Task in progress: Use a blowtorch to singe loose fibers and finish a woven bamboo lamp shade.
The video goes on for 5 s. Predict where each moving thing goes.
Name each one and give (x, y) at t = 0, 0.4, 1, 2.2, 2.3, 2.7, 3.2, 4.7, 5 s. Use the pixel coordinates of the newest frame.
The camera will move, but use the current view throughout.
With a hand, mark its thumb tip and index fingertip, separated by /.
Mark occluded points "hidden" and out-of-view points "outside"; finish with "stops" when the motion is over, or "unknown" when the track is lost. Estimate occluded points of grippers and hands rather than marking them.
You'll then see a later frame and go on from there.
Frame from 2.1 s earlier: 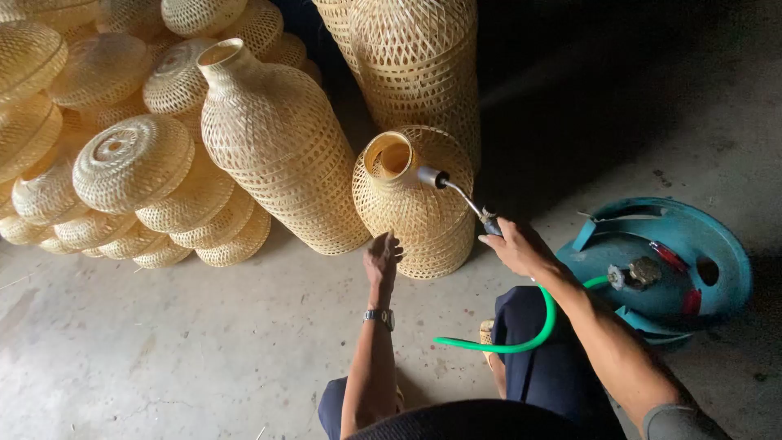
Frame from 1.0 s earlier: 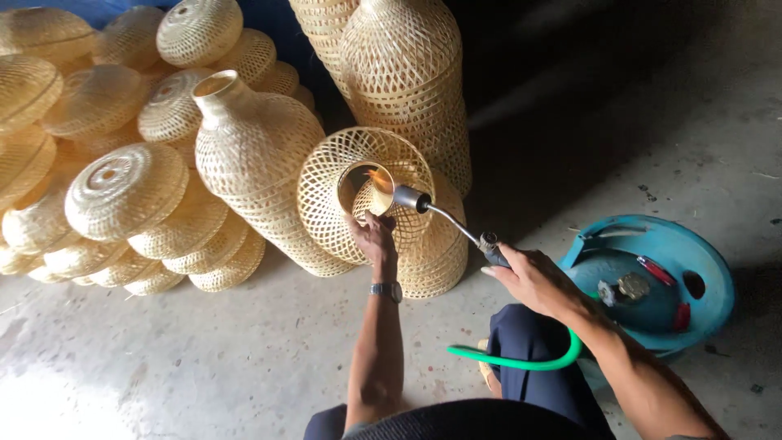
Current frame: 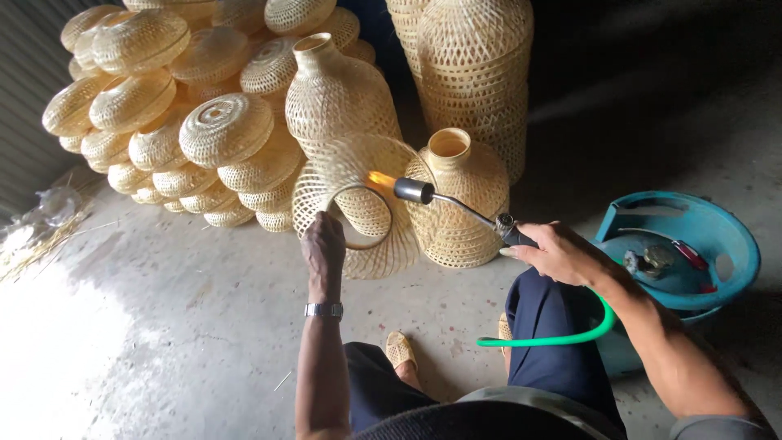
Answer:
funnel-shaped woven bamboo lamp shade: (363, 205) (416, 262) (429, 250) (303, 201) (303, 205) (326, 213) (347, 209) (376, 241) (375, 246)
gas blowtorch with green hose: (474, 214) (421, 194) (394, 197) (427, 225) (419, 233) (446, 207) (455, 161) (462, 214) (456, 226)
left hand: (330, 216)/(330, 224) (394, 242)/(390, 247) (398, 306)/(395, 295) (284, 255)/(280, 248) (277, 258)/(272, 251) (269, 270)/(272, 264) (300, 249)/(296, 245) (325, 228)/(324, 222) (340, 230)/(324, 228)
right hand: (508, 252)/(509, 245) (428, 245)/(449, 224) (419, 232)/(427, 227) (467, 256)/(477, 248) (463, 254)/(469, 241) (484, 225)/(496, 219) (484, 183)/(509, 174) (494, 234)/(513, 230) (493, 249)/(512, 243)

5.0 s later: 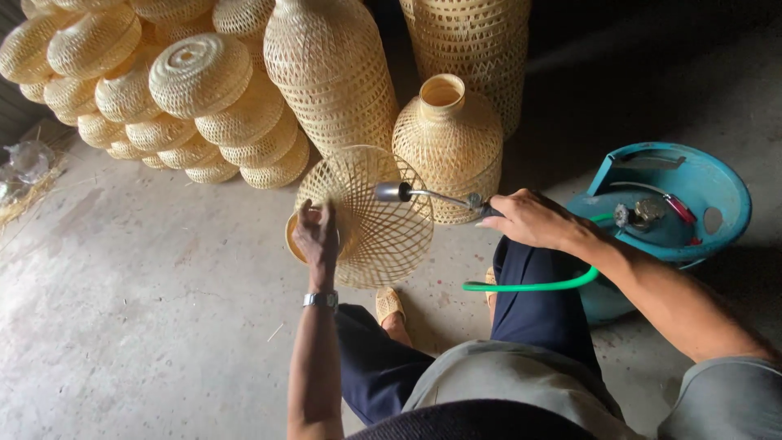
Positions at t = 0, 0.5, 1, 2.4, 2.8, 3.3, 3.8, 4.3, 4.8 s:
funnel-shaped woven bamboo lamp shade: (363, 218) (329, 186) (292, 173) (278, 174) (270, 171) (262, 182) (263, 186) (251, 177) (250, 173)
gas blowtorch with green hose: (447, 198) (444, 194) (428, 201) (420, 207) (415, 203) (414, 208) (441, 182) (410, 206) (402, 225)
left hand: (326, 201)/(310, 198) (302, 230)/(269, 241) (288, 241)/(253, 254) (278, 232)/(278, 222) (260, 242)/(267, 231) (264, 250)/(260, 236) (258, 260)/(254, 242) (239, 261)/(245, 242) (264, 252)/(253, 241)
right hand: (485, 223)/(505, 217) (480, 225)/(490, 213) (471, 233)/(474, 220) (463, 242)/(471, 230) (459, 236)/(466, 226) (458, 236)/(464, 224) (476, 218)/(486, 214) (451, 240)/(456, 225) (443, 257)/(445, 238)

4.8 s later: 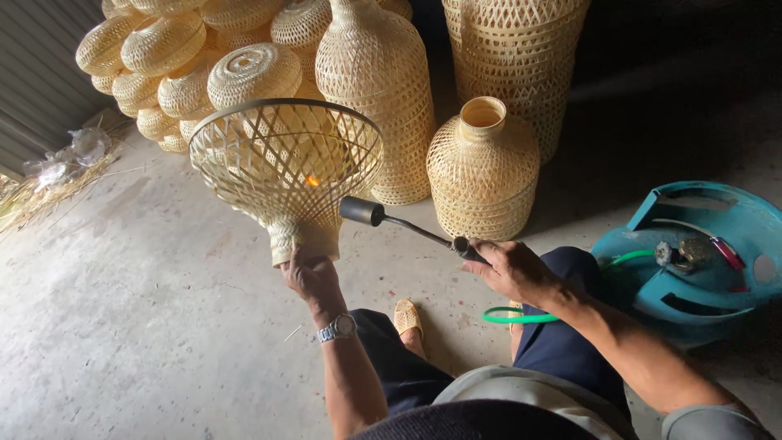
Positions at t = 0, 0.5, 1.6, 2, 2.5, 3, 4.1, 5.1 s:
funnel-shaped woven bamboo lamp shade: (288, 171) (293, 188) (292, 204) (300, 204) (301, 203) (298, 194) (297, 176) (310, 183)
gas blowtorch with green hose: (428, 233) (439, 210) (441, 207) (434, 218) (439, 213) (438, 204) (418, 218) (422, 204)
left hand: (293, 246)/(283, 236) (284, 258)/(285, 239) (287, 263)/(284, 246) (304, 258)/(293, 245) (307, 257)/(298, 245) (321, 258)/(313, 249) (336, 251)/(332, 258) (330, 274)/(335, 261)
right hand: (466, 269)/(469, 251) (477, 247)/(486, 238) (474, 249)/(487, 247) (467, 259)/(477, 252) (472, 249)/(481, 244) (471, 237)/(473, 220) (460, 255)/(459, 230) (471, 226)/(477, 210)

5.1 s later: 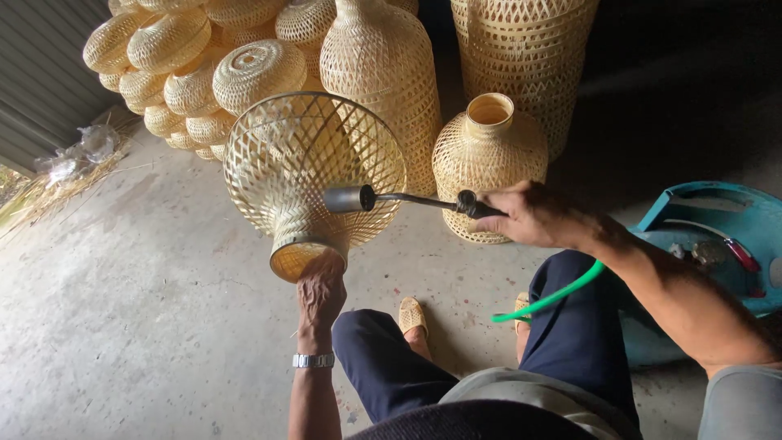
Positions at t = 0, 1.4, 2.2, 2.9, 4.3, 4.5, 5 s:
funnel-shaped woven bamboo lamp shade: (314, 177) (376, 202) (294, 196) (281, 180) (378, 202) (395, 205) (349, 199)
gas blowtorch with green hose: (428, 200) (441, 134) (426, 205) (413, 218) (437, 105) (448, 113) (451, 157)
left hand: (334, 270)/(339, 257) (362, 273)/(359, 261) (302, 266)/(300, 257) (320, 260)/(316, 257) (355, 311)/(362, 290) (373, 300)/(372, 288) (352, 272)/(346, 258)
right hand: (477, 224)/(483, 208) (464, 183)/(479, 180) (463, 243)/(477, 237) (453, 251)/(461, 241) (454, 154)/(463, 154) (455, 165)/(459, 161) (480, 199)/(491, 196)

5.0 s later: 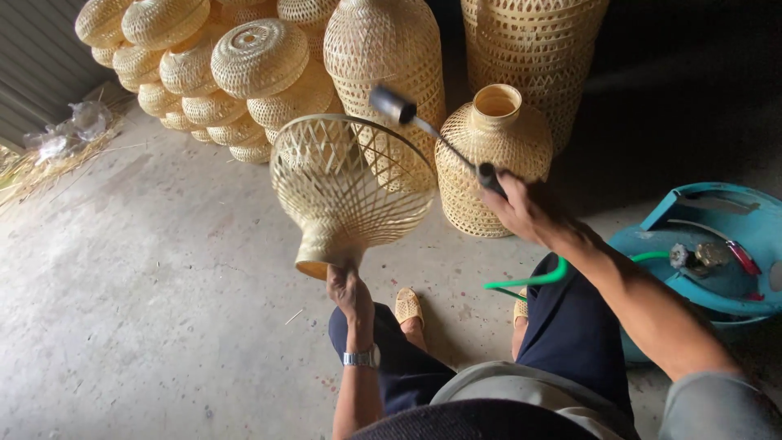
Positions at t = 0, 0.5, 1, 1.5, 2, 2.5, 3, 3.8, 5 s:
funnel-shaped woven bamboo lamp shade: (349, 189) (300, 176) (294, 174) (311, 168) (320, 173) (322, 186) (336, 189) (324, 192) (308, 193)
gas blowtorch with green hose: (455, 149) (429, 212) (425, 203) (414, 202) (422, 161) (409, 128) (389, 99) (417, 114) (445, 178)
left hand: (350, 262)/(345, 248) (326, 252)/(325, 259) (320, 262)/(317, 256) (322, 266)/(322, 246) (315, 267)/(317, 254) (309, 275)/(312, 261) (315, 279)/(317, 262) (308, 278)/(312, 264) (288, 267)/(294, 255)
right hand: (481, 193)/(493, 190) (466, 256)/(475, 243) (468, 234)/(477, 221) (462, 232)/(463, 213) (473, 177)/(501, 161) (461, 142)/(485, 125) (433, 121)/(462, 106) (461, 135)/(489, 121) (490, 207)/(495, 191)

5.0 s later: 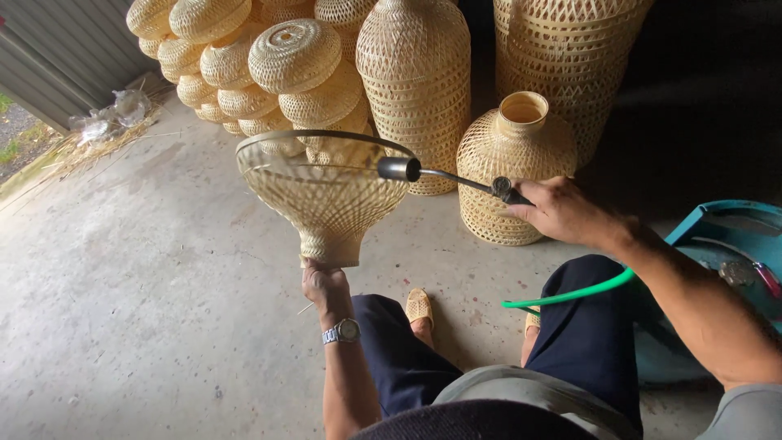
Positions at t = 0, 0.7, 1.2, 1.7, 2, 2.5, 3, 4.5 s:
funnel-shaped woven bamboo lamp shade: (328, 189) (285, 197) (304, 213) (339, 218) (370, 219) (370, 233) (400, 238) (375, 211)
gas blowtorch with green hose: (464, 181) (504, 186) (502, 178) (467, 147) (415, 149) (483, 122) (486, 119) (444, 171)
left hand: (303, 259)/(310, 248) (301, 258)/(304, 242) (286, 258)/(293, 248) (305, 260)/(310, 251) (319, 259)/(324, 248) (347, 262)/(353, 248) (335, 291)/(356, 264) (327, 290)/(297, 268)
right hand: (506, 212)/(513, 196) (549, 228)/(552, 237) (546, 214)/(550, 216) (495, 185)/(502, 181) (455, 189)/(466, 183) (496, 185)/(519, 180) (501, 182)/(510, 181) (477, 223)/(484, 210)

